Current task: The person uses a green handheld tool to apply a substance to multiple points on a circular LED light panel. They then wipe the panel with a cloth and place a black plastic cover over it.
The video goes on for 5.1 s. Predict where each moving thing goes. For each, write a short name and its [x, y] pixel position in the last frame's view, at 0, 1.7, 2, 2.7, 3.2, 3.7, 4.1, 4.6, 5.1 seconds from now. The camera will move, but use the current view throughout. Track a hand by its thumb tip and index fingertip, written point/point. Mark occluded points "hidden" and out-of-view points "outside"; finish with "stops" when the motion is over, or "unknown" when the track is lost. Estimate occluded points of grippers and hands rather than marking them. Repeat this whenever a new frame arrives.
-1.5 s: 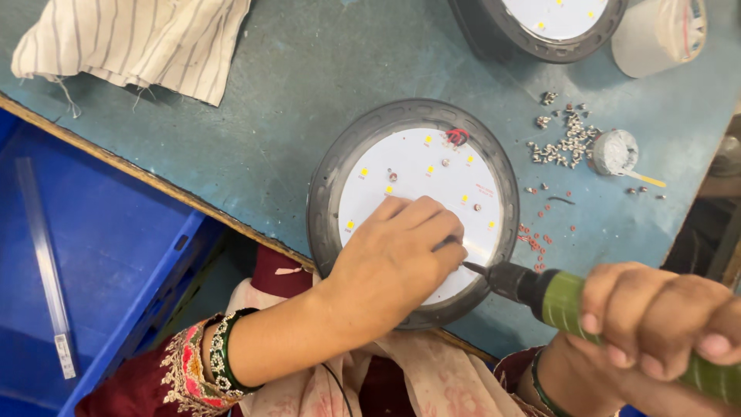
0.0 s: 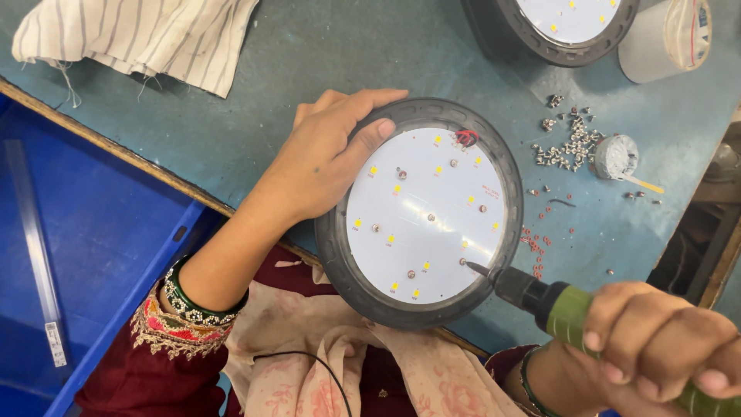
green electric screwdriver: [608, 334] [589, 345] [626, 318] [642, 274] [645, 283] [628, 275] [609, 264] [627, 255] [618, 258]
round LED light with black housing: [419, 213] [418, 218] [425, 212] [429, 242] [428, 242] [431, 237] [426, 240] stops
small silver screw: [402, 175] [402, 175] [402, 175] [402, 175] [402, 175] [402, 175] [402, 175] [402, 175] [413, 191]
left hand: [388, 128]/[401, 97] [386, 136]/[400, 105] [380, 118]/[405, 92] [391, 150]/[415, 130] [391, 150]/[414, 130] [393, 150]/[415, 125] [389, 149]/[412, 129] [385, 153]/[410, 126] [407, 206]/[413, 203]
right hand: [687, 404]/[704, 381] [659, 381]/[655, 388] outside/[725, 361] outside outside/[738, 303] [736, 316]/[706, 331] outside/[690, 289] outside/[715, 257] outside/[695, 263]

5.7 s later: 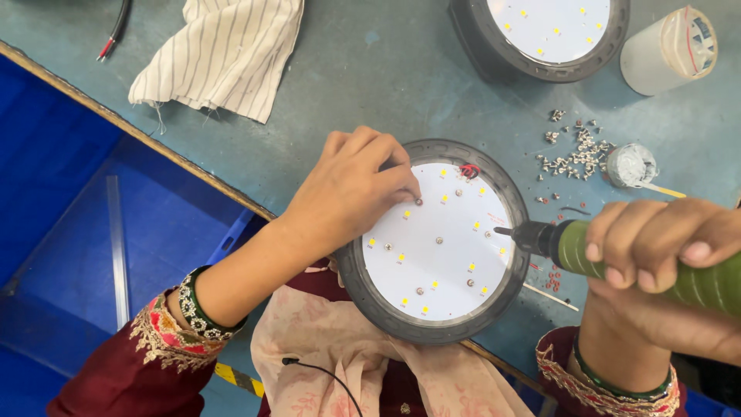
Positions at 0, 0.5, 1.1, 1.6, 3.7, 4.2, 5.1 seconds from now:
green electric screwdriver: [628, 258] [636, 273] [657, 301] [643, 334] [599, 330] [604, 326] [603, 341]
round LED light with black housing: [432, 241] [437, 245] [440, 227] [393, 219] [357, 225] [370, 211] [370, 211]
small silver screw: [419, 202] [446, 196] [446, 196] [446, 196] [446, 196] [446, 196] [453, 241]
left hand: [406, 200]/[409, 196] [403, 198]/[409, 155] [381, 221]/[365, 158] [392, 154]/[408, 110] [409, 134]/[413, 124] [403, 230]/[401, 217] [419, 230]/[406, 226]
right hand: outside/[695, 258] outside/[695, 272] [734, 330]/[727, 305] [677, 361]/[682, 366] [577, 343]/[609, 353] [586, 342]/[620, 353] [593, 352]/[626, 366]

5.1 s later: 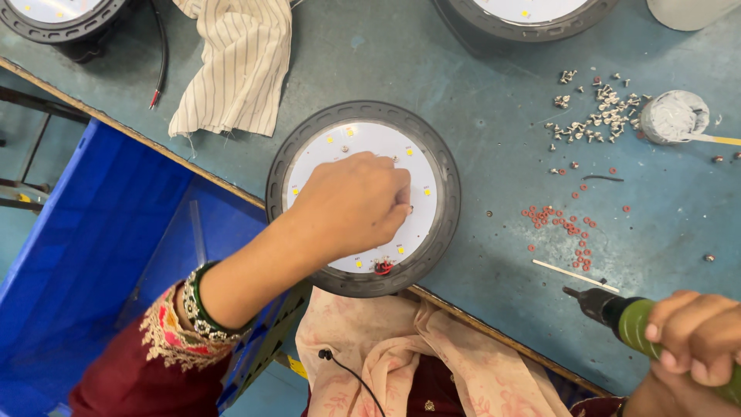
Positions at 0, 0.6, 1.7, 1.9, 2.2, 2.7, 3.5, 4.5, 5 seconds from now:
green electric screwdriver: [675, 343] [630, 329] [557, 258] [551, 253] [536, 250] [539, 249] [451, 251] [579, 277] [612, 226]
small silver screw: [411, 208] hidden [396, 199] [395, 200] [394, 196] [394, 192] [393, 199] hidden hidden
left hand: [403, 207]/[394, 204] [412, 209]/[414, 203] [402, 209]/[405, 203] [402, 207]/[406, 202] [400, 204]/[406, 200] [398, 200]/[408, 194] [397, 207]/[404, 200] [392, 192]/[398, 185] [405, 206]/[407, 205]
right hand: [659, 355]/[710, 377] outside/[685, 351] [678, 373]/[622, 264] [668, 364]/[609, 254] [630, 323]/[596, 254] [602, 314]/[597, 260] [479, 332]/[487, 244] [621, 280]/[630, 299] outside/[674, 224]

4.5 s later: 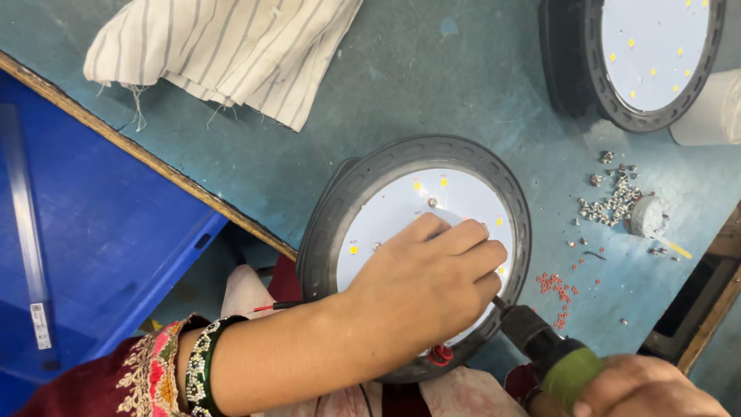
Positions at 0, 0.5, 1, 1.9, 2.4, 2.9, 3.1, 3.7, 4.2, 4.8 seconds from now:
green electric screwdriver: [596, 400] [668, 396] [633, 401] [585, 374] [565, 364] [568, 356] [567, 355] [571, 356] [585, 361] [599, 365]
left hand: [467, 303]/[472, 292] [470, 315]/[472, 313] [475, 310]/[477, 305] [471, 313]/[492, 301] [474, 309]/[492, 300] [474, 313]/[500, 298] [474, 319]/[496, 301] [477, 317]/[491, 309] [477, 314]/[488, 308] [474, 302]/[490, 295]
right hand: outside outside outside/[671, 416] [627, 392]/[606, 390] [576, 367]/[578, 372] [556, 358]/[573, 367] [554, 358]/[574, 369] [545, 365]/[583, 377] [620, 381]/[614, 361] [582, 373]/[611, 381]

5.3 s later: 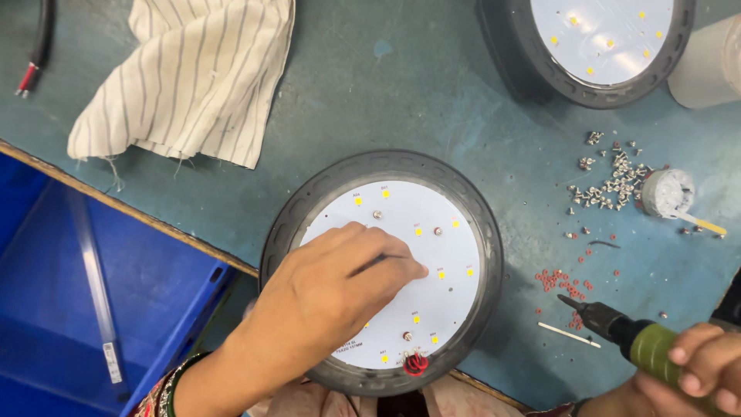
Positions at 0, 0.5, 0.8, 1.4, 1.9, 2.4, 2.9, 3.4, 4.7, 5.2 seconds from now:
green electric screwdriver: [683, 366] [691, 380] [689, 392] [694, 406] [676, 393] outside outside [653, 412] outside outside
left hand: [397, 288]/[414, 273] [401, 288]/[414, 274] [420, 286]/[420, 276] [426, 284]/[427, 273] [445, 301]/[448, 295] [455, 305]/[453, 300] [450, 309]/[457, 300] [452, 313]/[453, 307] [445, 317]/[461, 300] [440, 314]/[458, 296]
right hand: [672, 383]/[723, 398] [729, 408]/[732, 413] outside outside/[723, 405] [687, 414]/[707, 394] outside outside outside outside outside

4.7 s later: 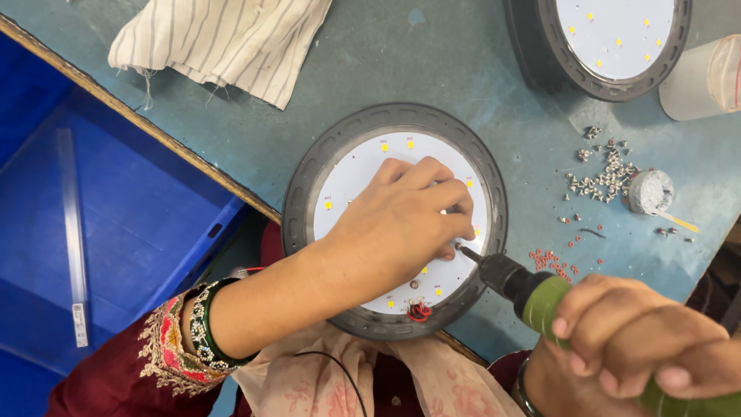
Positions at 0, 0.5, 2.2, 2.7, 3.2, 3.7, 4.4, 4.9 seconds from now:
green electric screwdriver: [596, 336] [589, 341] hidden hidden hidden [689, 342] [651, 353] [722, 275]
round LED light with black housing: [395, 221] [395, 221] [395, 221] [395, 221] [395, 221] [395, 221] [395, 221] [417, 231]
left hand: [444, 257]/[461, 241] [438, 255]/[459, 238] [452, 247]/[457, 238] [451, 249]/[455, 243] [453, 253]/[457, 244] [453, 252]/[465, 240] [531, 264]/[535, 247] [454, 173]/[453, 114]
right hand: [682, 404]/[670, 375] [663, 392]/[653, 387] unknown

